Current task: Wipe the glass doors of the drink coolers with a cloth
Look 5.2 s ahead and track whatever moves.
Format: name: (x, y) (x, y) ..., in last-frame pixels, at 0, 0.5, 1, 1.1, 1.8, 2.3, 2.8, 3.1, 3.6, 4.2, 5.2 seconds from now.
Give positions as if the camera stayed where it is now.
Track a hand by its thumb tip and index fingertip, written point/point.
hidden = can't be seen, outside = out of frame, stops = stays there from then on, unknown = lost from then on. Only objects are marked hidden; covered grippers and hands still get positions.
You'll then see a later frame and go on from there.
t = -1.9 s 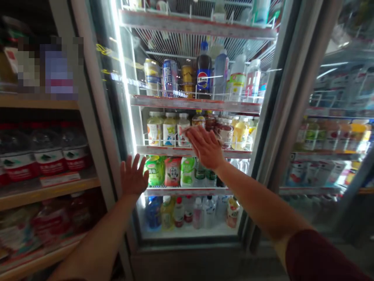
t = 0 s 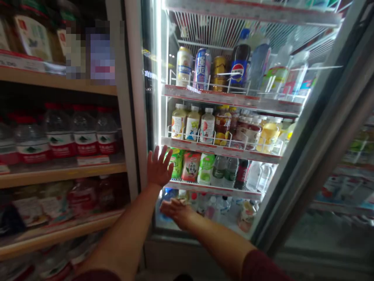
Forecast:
small pale cleaning cloth: (169, 203) (187, 173) (155, 127) (160, 124) (268, 144) (282, 149) (206, 147) (174, 124) (162, 145) (166, 180) (170, 182)
left hand: (172, 163)/(172, 150) (172, 163)/(172, 150) (171, 163)/(172, 151) (171, 163)/(171, 150) (172, 162)/(170, 148) (172, 162)/(170, 148) (173, 162)/(172, 150) (172, 162)/(172, 150) (178, 163)/(164, 150) (170, 182)/(162, 172) (180, 185)/(179, 170)
right hand: (173, 217)/(162, 214) (190, 185)/(178, 176) (167, 141)/(153, 128) (176, 135)/(160, 124) (258, 160)/(263, 146) (270, 166)/(285, 154) (210, 165)/(208, 150) (178, 141)/(172, 123) (170, 158)/(163, 143) (229, 168)/(224, 157) (231, 168)/(226, 157)

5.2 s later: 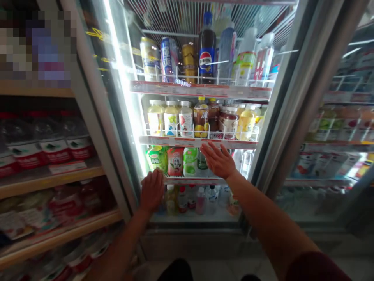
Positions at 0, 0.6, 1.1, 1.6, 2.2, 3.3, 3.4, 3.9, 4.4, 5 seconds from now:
small pale cleaning cloth: (150, 180) (173, 156) (182, 131) (171, 107) (157, 139) (151, 195) (152, 195) (176, 191) (207, 191) (189, 168)
left hand: (162, 181)/(159, 167) (177, 167)/(179, 155) (185, 138)/(190, 125) (180, 128)/(180, 111) (165, 152)/(165, 138) (155, 198)/(147, 186) (157, 199)/(150, 186) (181, 198)/(184, 186) (203, 198)/(214, 194) (190, 179)/(199, 172)

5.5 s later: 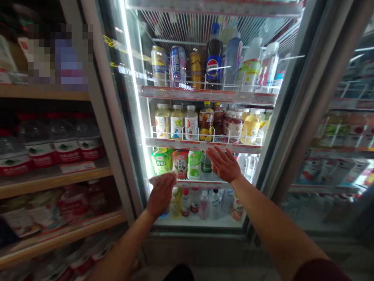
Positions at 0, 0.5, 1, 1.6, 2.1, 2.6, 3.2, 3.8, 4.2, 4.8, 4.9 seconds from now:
small pale cleaning cloth: (161, 180) (149, 176) (148, 161) (175, 156) (178, 140) (170, 137) (128, 128) (152, 136) (172, 143) (191, 136) (181, 144)
left hand: (166, 190)/(174, 179) (161, 184)/(161, 171) (163, 166)/(161, 152) (183, 169)/(191, 158) (185, 155)/(194, 145) (170, 153)/(178, 144) (129, 142)/(131, 125) (155, 151)/(157, 138) (168, 154)/(164, 138) (150, 157)/(145, 142) (160, 159)/(155, 144)
right hand: (212, 163)/(206, 153) (212, 163)/(205, 153) (212, 163)/(205, 153) (212, 163)/(205, 152) (213, 163)/(205, 152) (213, 163)/(206, 152) (212, 163)/(206, 153) (213, 163)/(206, 153) (185, 161)/(179, 146) (195, 153)/(188, 138) (190, 159)/(179, 146)

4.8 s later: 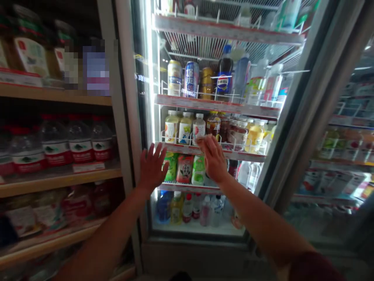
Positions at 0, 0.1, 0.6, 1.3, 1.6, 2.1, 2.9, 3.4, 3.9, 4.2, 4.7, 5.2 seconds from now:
small pale cleaning cloth: (203, 142) (193, 149) (176, 152) (220, 162) (263, 151) (235, 149) (195, 152) (184, 175) (178, 196) (193, 180) (208, 195) (240, 180)
left hand: (163, 160)/(159, 146) (171, 162)/(167, 148) stops
right hand: (205, 158)/(200, 144) (200, 164)/(191, 151) (187, 157)/(173, 149) (229, 165)/(222, 155) (253, 167)/(263, 156) (235, 166)/(235, 153) (201, 171)/(193, 159) (191, 191)/(180, 181) (188, 202)/(174, 195) (200, 192)/(189, 184) (222, 197)/(209, 193) (243, 197)/(238, 186)

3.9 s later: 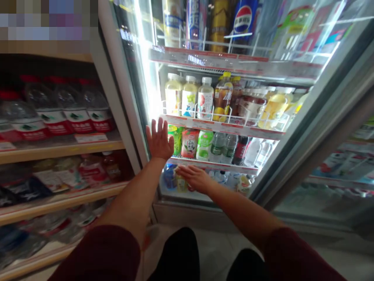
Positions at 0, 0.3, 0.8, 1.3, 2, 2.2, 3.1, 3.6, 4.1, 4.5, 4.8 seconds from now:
small pale cleaning cloth: (180, 169) (195, 155) (211, 170) (246, 158) (275, 149) (285, 119) (152, 105) (178, 62) (247, 111) (289, 126) (302, 118)
right hand: (190, 175)/(176, 169) (202, 167)/(190, 159) (225, 173)/(212, 168) (247, 174)/(244, 163) (263, 159)/(279, 148) (266, 136)/(285, 122) (171, 114)/(151, 99) (194, 97)/(175, 75) (249, 131)/(243, 115) (275, 146)/(289, 130) (284, 138)/(299, 123)

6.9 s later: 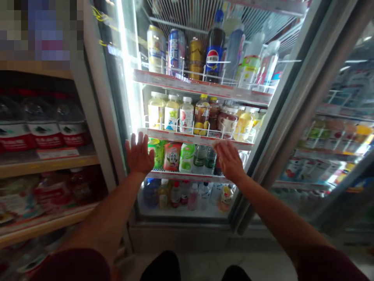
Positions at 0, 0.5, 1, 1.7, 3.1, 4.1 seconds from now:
small pale cleaning cloth: (218, 145) (221, 176) (171, 169) (160, 151) (167, 165) (191, 150)
left hand: (154, 150)/(146, 135) (154, 151)/(147, 136) (154, 151)/(147, 136) (169, 173)/(166, 156) (174, 170)/(166, 155) (195, 163)/(199, 150)
right hand: (224, 157)/(219, 146) (226, 182)/(224, 173) (179, 177)/(168, 166) (170, 163)/(166, 146) (215, 163)/(214, 151) (215, 162)/(214, 151)

